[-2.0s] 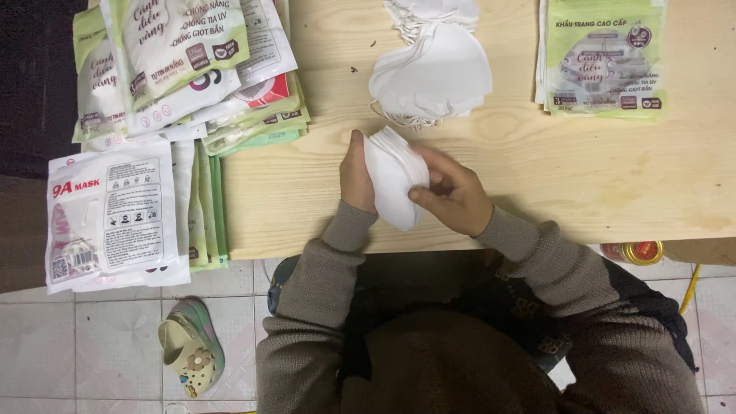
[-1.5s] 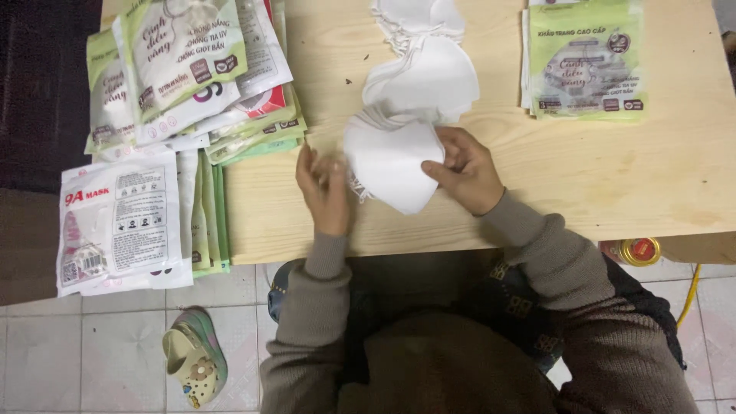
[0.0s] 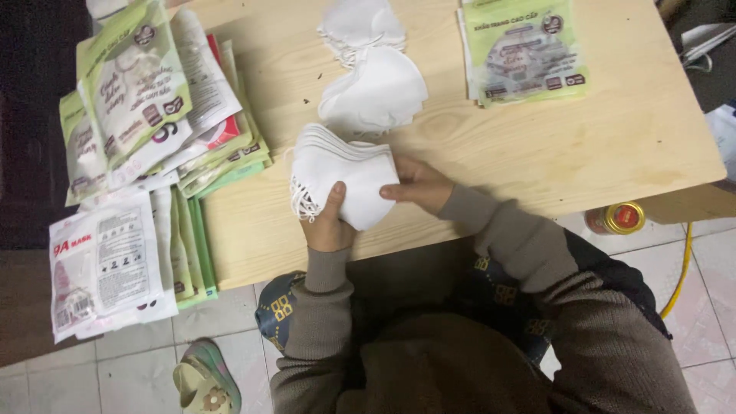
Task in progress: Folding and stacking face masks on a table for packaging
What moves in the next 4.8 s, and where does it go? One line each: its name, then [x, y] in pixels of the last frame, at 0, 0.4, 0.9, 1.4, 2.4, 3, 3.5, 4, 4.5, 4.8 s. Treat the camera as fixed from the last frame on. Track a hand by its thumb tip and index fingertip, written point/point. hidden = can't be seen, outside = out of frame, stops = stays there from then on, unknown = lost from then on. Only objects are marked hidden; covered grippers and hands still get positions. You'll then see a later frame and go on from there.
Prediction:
stack of white face masks: [343, 178] [426, 181] [500, 170] [498, 169] [503, 170] [500, 166] [502, 162] [497, 161] [426, 205] [417, 209]
green mask packaging bag: [523, 48] [523, 48] [523, 48] [523, 51] [524, 54] [531, 18] [328, 161] [363, 194] [340, 194] [339, 198]
left hand: [347, 171]/[321, 159] [341, 152]/[317, 143] [474, 37]/[476, 28] [495, 36]/outside [493, 36]/[488, 2] outside/[475, 12] [313, 214]/[328, 199] [420, 243]/[404, 223] [400, 224]/[383, 200] [392, 215]/[375, 199]
right hand: [373, 194]/[367, 161] [450, 179]/[447, 145] [520, 165]/[516, 144] [513, 163]/[507, 142] [516, 162]/[511, 138] [526, 157]/[513, 133] [523, 157]/[520, 131] [521, 164]/[526, 135] [447, 197]/[439, 173] [434, 200]/[424, 178]

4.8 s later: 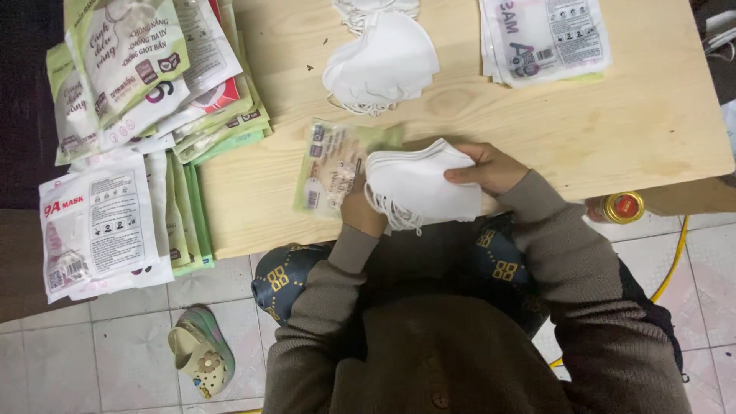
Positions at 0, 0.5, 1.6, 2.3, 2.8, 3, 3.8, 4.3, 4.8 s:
stack of white face masks: [423, 184] [425, 185] [381, 189] [350, 181] [348, 181] [351, 180] [362, 235] [239, 256] [89, 239]
green mask packaging bag: [342, 169] [348, 174] [356, 182] [357, 176] [355, 176] [356, 178] [361, 220] [234, 240] [91, 234]
left hand: [395, 189]/[379, 172] [382, 183]/[378, 168] [391, 188]/[386, 172] [393, 189]/[389, 173] [414, 226]/[389, 199] [398, 256]/[388, 209] [287, 238]/[292, 220] [111, 363]/[46, 387] [160, 359]/[128, 358]
right hand: [441, 175]/[433, 152] [440, 174]/[429, 153] [407, 197]/[406, 188] [396, 189]/[396, 173] [420, 162]/[407, 158] [407, 170]/[392, 166] [395, 235]/[377, 173] [260, 260]/[245, 224] [100, 232]/[129, 213]

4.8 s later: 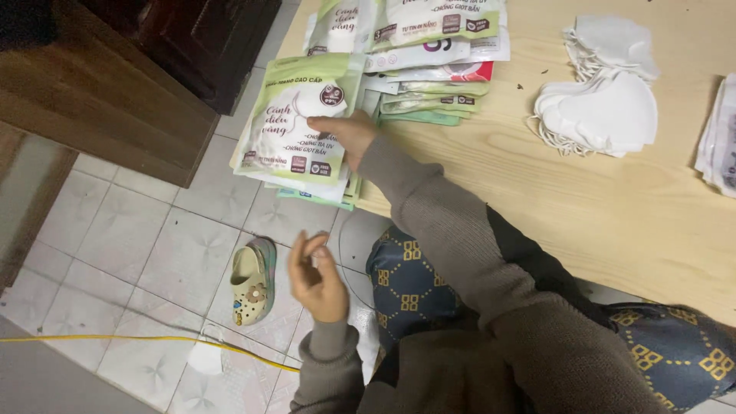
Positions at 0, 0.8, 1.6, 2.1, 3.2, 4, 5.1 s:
small stack of white face masks: hidden hidden [586, 109] [594, 111] [572, 187] [538, 188] [555, 182]
white face mask: hidden hidden hidden hidden hidden [642, 183] [566, 183]
left hand: [323, 247]/[303, 231] [466, 200]/[461, 175] [536, 126]/[539, 120] [540, 130]/[541, 122] [551, 162]/[562, 161] [534, 157]/[542, 158] [545, 155]/[555, 152]
right hand: [316, 122]/[331, 121] [560, 166]/[565, 150] [617, 109]/[640, 102] [630, 114]/[654, 107] [601, 163]/[610, 151] [669, 157]/[674, 155] [595, 163]/[595, 169]

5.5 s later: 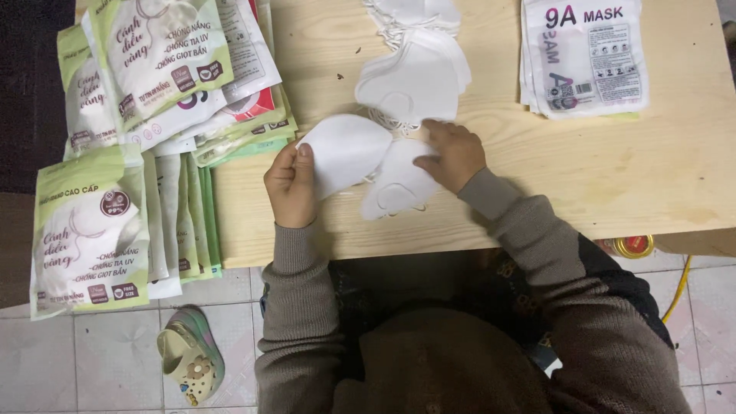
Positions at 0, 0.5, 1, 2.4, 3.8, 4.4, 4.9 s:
small stack of white face masks: [343, 153] [328, 141] [386, 181] [368, 170] [388, 173] [376, 173] [395, 187]
white face mask: hidden hidden [412, 85] [412, 85] [407, 83] [446, 130] [402, 191]
left hand: [299, 145]/[306, 136] [306, 149]/[311, 136] [368, 166]/[379, 159] [349, 163]/[359, 154] [364, 162]/[359, 182] [353, 159]/[360, 152] [364, 164]/[372, 162]
right hand: [420, 159]/[424, 123] [429, 149]/[434, 127] [416, 165]/[416, 156] [422, 174]/[414, 145] [441, 72]/[450, 56] [472, 94]/[463, 86] [397, 154]/[401, 143]

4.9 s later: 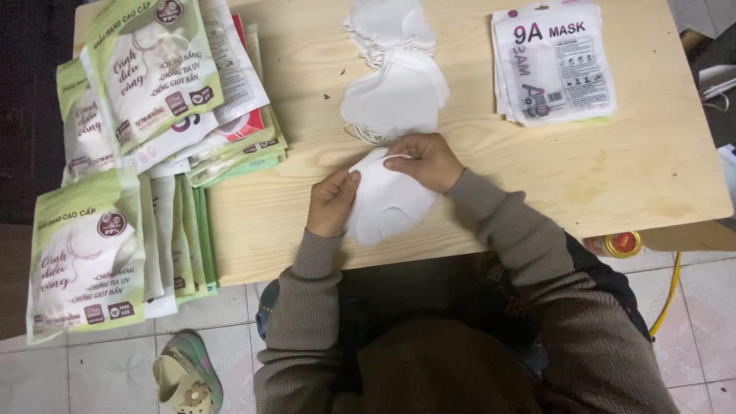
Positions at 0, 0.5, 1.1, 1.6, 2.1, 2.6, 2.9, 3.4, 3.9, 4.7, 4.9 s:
small stack of white face masks: [385, 195] [382, 188] [377, 186] [371, 187] [382, 193] [381, 186] [381, 186] [378, 192] [384, 191] [382, 181] [382, 180]
white face mask: [391, 198] [382, 189] [376, 187] hidden hidden hidden hidden hidden hidden hidden hidden
white face mask: [393, 101] [393, 101] [389, 96] [400, 185] [387, 196] [381, 188] [381, 187] hidden hidden hidden hidden
white face mask: hidden hidden hidden [388, 97] [388, 97] [388, 97] [386, 96] [404, 137] [385, 193] [379, 183] [380, 182]
left hand: [354, 174]/[362, 173] [352, 170]/[358, 164] [351, 170]/[358, 175] [347, 169]/[353, 165] [364, 170]/[367, 164] [361, 172]/[363, 181] [361, 172]/[351, 191] [358, 173]/[364, 170] [359, 166]/[367, 162] [360, 170]/[365, 165] [361, 169]/[364, 174]
right hand: [385, 163]/[389, 153] [405, 96]/[412, 84] [417, 73]/[419, 73] [400, 151]/[399, 140] [386, 165]/[387, 157] [401, 100]/[417, 73] [404, 98]/[414, 92] [423, 104]/[420, 102] [380, 158]/[384, 164] [397, 103]/[417, 86] [398, 101]/[410, 88]

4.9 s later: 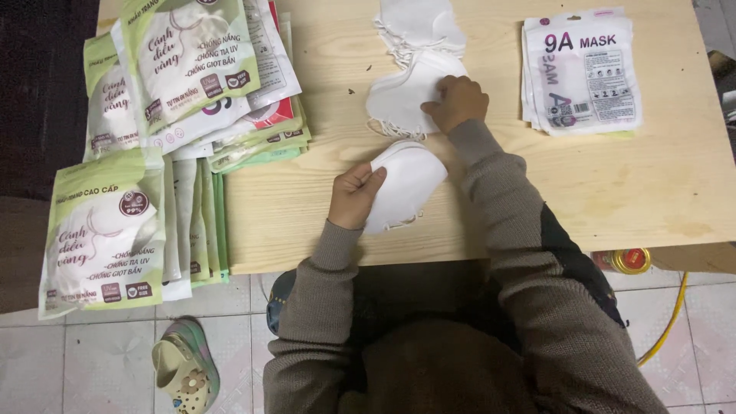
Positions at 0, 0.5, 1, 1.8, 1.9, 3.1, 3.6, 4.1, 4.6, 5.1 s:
white face mask: [412, 95] [413, 96] [416, 194] [404, 191] [405, 191] hidden hidden hidden hidden hidden
white face mask: hidden hidden [413, 97] [413, 97] [413, 97] [417, 196] [412, 200] [408, 191] stops
white face mask: hidden hidden hidden hidden hidden [412, 100] [412, 100] [412, 100] [411, 100] [432, 103]
left hand: [384, 171]/[386, 177] [384, 172]/[385, 180] [379, 172]/[383, 168] [383, 177]/[387, 174] [384, 176]/[387, 172] [389, 164]/[392, 156] [402, 172]/[403, 163] [386, 169]/[378, 139] [385, 174]/[395, 165] [383, 167]/[388, 162]
right hand: [423, 105]/[436, 92] [444, 87]/[448, 88] [423, 183]/[423, 170] [424, 134]/[420, 125] [433, 111]/[430, 100] [422, 173]/[417, 161] [413, 173]/[410, 166] [443, 115]/[462, 83] [447, 100]/[462, 99] [489, 88]/[496, 77]

